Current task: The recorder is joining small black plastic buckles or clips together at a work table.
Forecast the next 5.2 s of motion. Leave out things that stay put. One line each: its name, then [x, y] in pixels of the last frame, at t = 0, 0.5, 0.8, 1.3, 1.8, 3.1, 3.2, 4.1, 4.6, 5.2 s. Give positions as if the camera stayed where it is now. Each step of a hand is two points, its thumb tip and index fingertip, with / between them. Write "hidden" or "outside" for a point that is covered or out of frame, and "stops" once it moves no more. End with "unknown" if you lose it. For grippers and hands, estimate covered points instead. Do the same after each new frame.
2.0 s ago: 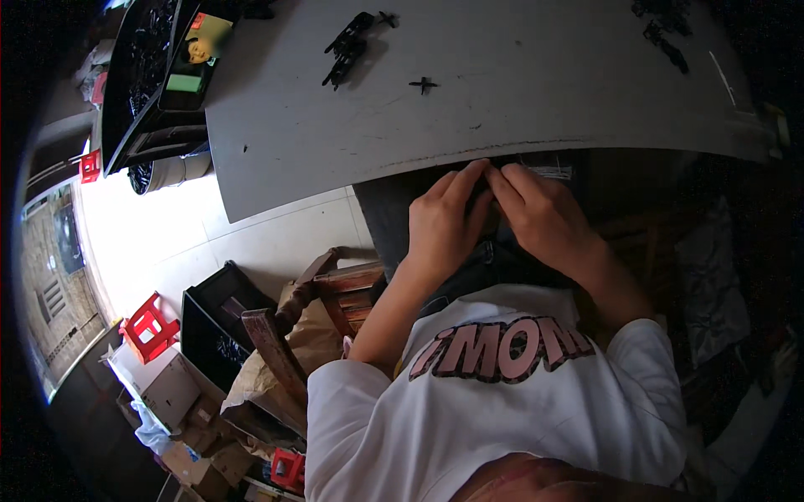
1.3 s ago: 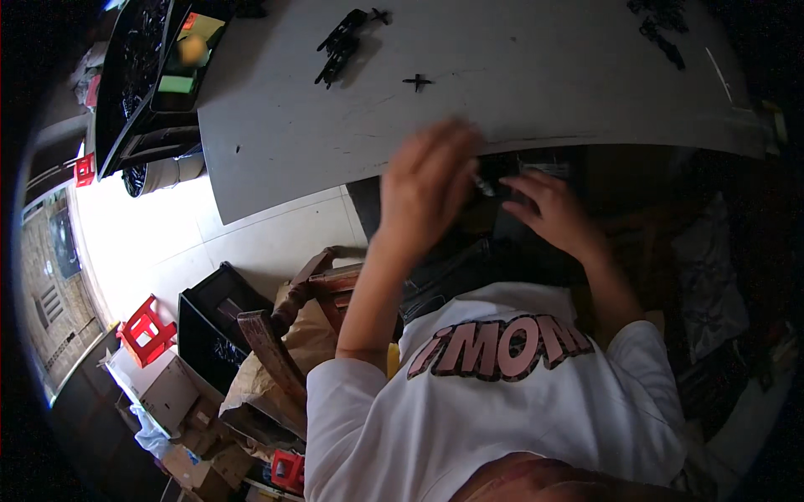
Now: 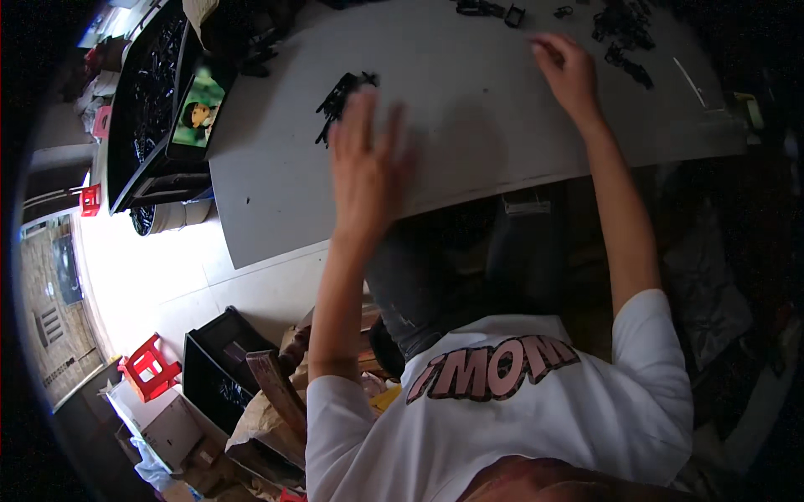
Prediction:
long black clip body: [333, 124] [333, 124] [333, 124] [333, 124] [377, 127] [422, 158] [421, 158] [388, 156] hidden hidden
long black clip body: [337, 93] [337, 93] [337, 93] [337, 93] [337, 93] [337, 93] [337, 93] [337, 93] [397, 98] [426, 141]
black rectangular buckle piece: [515, 15] [515, 15] [515, 15] [481, 86] [469, 121] [447, 158] hidden hidden hidden hidden
black rectangular buckle piece: hidden [564, 12] [532, 28] [521, 90] [504, 115] [457, 160] hidden hidden hidden hidden
small black buckle insert: hidden outside outside outside hidden hidden hidden outside [478, 81] [474, 87]
black rectangular buckle frame: [480, 9] [480, 9] [480, 9] [480, 9] [480, 9] [480, 9] [480, 9] [480, 9] [480, 9] [491, 40]
left hand: [409, 154]/[403, 109] [393, 137]/[392, 94] [385, 145]/[386, 104] [492, 114]/[490, 82] [385, 142]/[378, 115] [426, 169]/[419, 145] [433, 167]/[423, 143] [391, 156]/[401, 142] [387, 119]/[390, 85] [426, 154]/[418, 126]
right hand: [531, 50]/[527, 39] [500, 33]/[500, 17] [526, 63]/[521, 43] [524, 92]/[520, 76] [505, 126]/[493, 103] [454, 164]/[439, 141] [451, 167]/[438, 144] outside [486, 85]/[486, 69] [498, 45]/[501, 30]

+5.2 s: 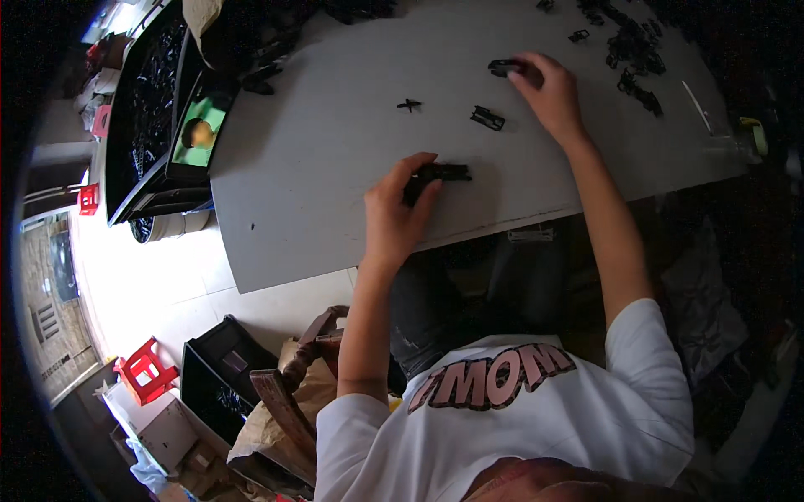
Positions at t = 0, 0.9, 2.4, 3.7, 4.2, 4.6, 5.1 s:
long black clip body: [437, 173] [436, 173] [469, 247] hidden hidden hidden hidden
small black buckle insert: [487, 118] [485, 114] [496, 251] hidden hidden hidden hidden
black rectangular buckle frame: [506, 68] [499, 128] [507, 256] hidden hidden hidden hidden
left hand: [436, 185]/[429, 157] [433, 184]/[428, 158] [472, 256]/[478, 230] [387, 26]/outside [389, 28]/outside [384, 36]/[367, 11] [407, 21]/outside
right hand: [511, 70]/[515, 54] [492, 128]/[506, 110] [491, 272]/[493, 250] outside outside outside outside

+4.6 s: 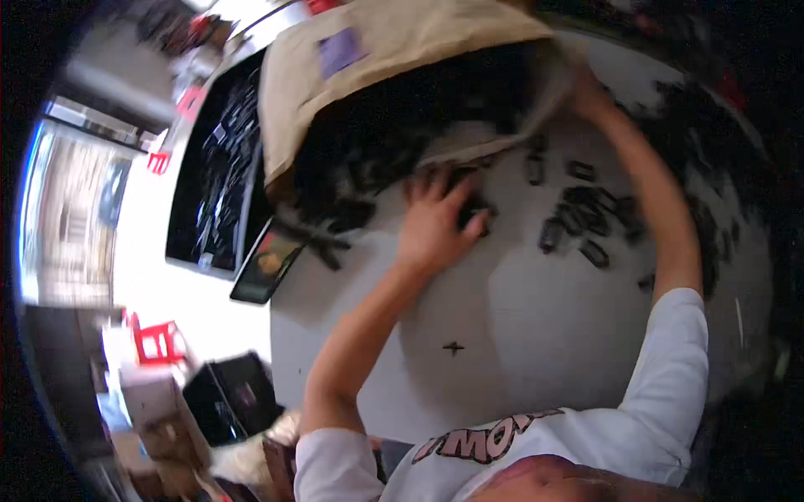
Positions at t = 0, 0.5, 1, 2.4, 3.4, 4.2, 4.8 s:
pile of black buckle frames: [585, 213] [585, 213] [528, 238] [551, 293] stops
bunch of small black buckle inserts: [709, 260] [709, 260] [709, 260] [669, 322] [586, 396] [579, 397] [579, 397]
bunch of long black clip bodies: hidden hidden hidden hidden [358, 162] [431, 206] [431, 201]
left hand: [472, 218]/[464, 178] [500, 212]/[490, 173] [475, 197]/[465, 156] [513, 389]/[518, 348] [379, 183]/[355, 161] [418, 138]/[411, 116] [429, 138]/[419, 119]
right hand: [539, 78]/[538, 59] [534, 71]/[538, 50] [505, 203]/[484, 180] [671, 272]/[676, 246] [610, 368]/[627, 351] [612, 374]/[626, 359] [608, 375]/[622, 359]

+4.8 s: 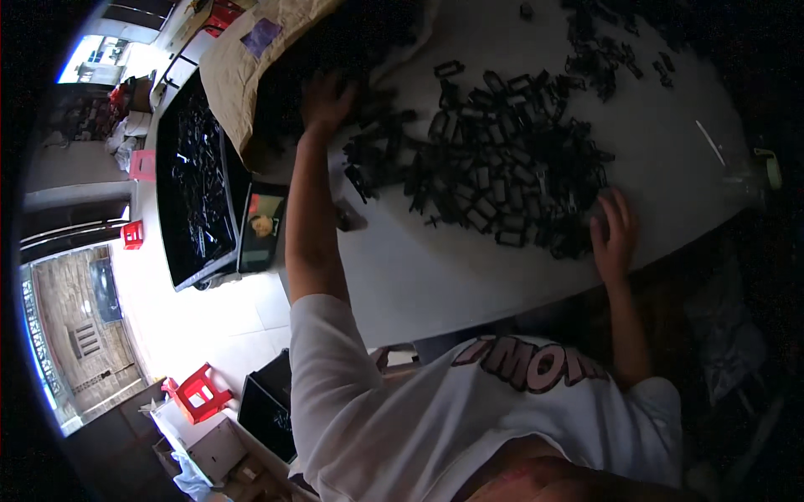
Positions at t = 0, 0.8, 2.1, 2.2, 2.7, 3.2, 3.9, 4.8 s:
bunch of long black clip bodies: [374, 138] [384, 180] [406, 236] stops
small black buckle insert: hidden hidden [507, 281] [507, 281] [507, 281] [505, 281] [487, 310] hidden
black rectangular buckle frame: hidden hidden hidden hidden [552, 269] [519, 286] [500, 312] hidden
long black clip body: hidden hidden hidden hidden [408, 303] [468, 306] [472, 308] hidden
long black clip body: hidden hidden [397, 338] [397, 338] [397, 338] [397, 338] [397, 338] [396, 314]
left hand: [350, 87]/[337, 78] [400, 166]/[393, 134] [409, 326]/[416, 313] [404, 322]/[407, 308] [407, 314]/[402, 308] [456, 310]/[457, 303] [478, 307]/[477, 291] [392, 294]/[389, 282]
right hand: [594, 217]/[600, 198] [601, 213]/[601, 199] [510, 233]/[515, 225] [513, 235]/[520, 229] [552, 273]/[558, 256] [512, 285]/[509, 271] [492, 314]/[488, 297] [560, 260]/[573, 247]

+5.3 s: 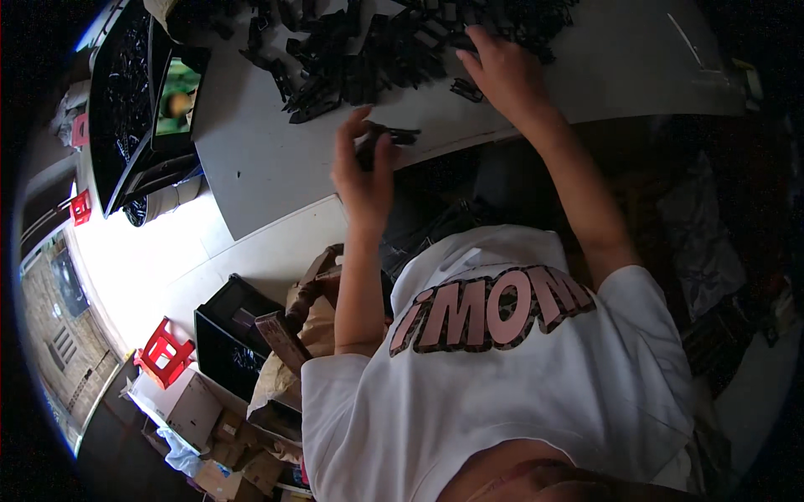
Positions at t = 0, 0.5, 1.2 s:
small black buckle insert: [466, 89] [466, 89] [441, 121]
long black clip body: [389, 136] [413, 131] [403, 134]
black rectangular buckle frame: [465, 43] [494, 70] [458, 122]
left hand: [381, 136]/[365, 114] [413, 143]/[407, 119] [420, 141]/[414, 118]
right hand: [464, 53]/[477, 39] [496, 76]/[498, 54] [458, 128]/[447, 105]

